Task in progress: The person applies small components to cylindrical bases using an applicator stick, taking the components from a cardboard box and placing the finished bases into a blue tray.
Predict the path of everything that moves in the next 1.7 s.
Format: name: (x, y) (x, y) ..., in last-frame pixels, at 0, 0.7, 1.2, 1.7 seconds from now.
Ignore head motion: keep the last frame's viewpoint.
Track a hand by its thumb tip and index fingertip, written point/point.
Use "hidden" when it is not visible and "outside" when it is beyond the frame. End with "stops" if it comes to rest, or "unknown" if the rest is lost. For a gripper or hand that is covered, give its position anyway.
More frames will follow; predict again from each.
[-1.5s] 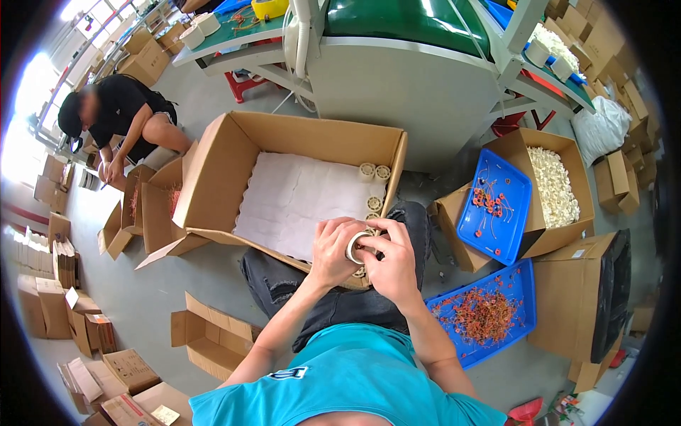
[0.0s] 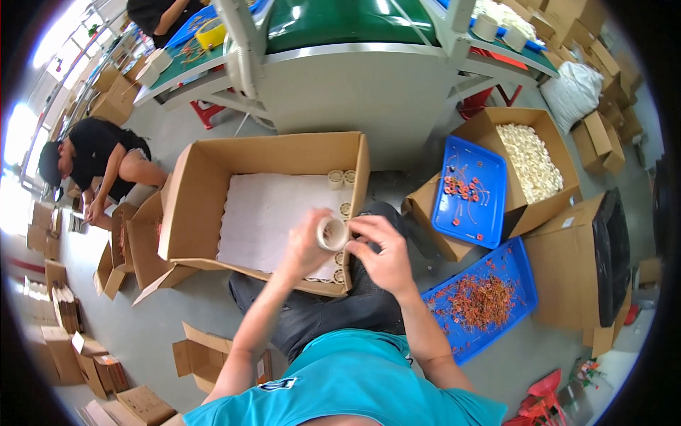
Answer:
white cylindrical base: (333, 233) (274, 10) (285, 6) (295, 3)
small red ring component with thin wires: hidden (476, 199) (497, 202) (511, 236)
left hand: (343, 239)/(328, 213) (299, 9)/(270, 2) (318, 37)/(302, 21) (348, 224)/(359, 205)
right hand: (356, 242)/(355, 226) (473, 205)/(478, 205) (502, 209)/(503, 206) (515, 244)/(519, 240)

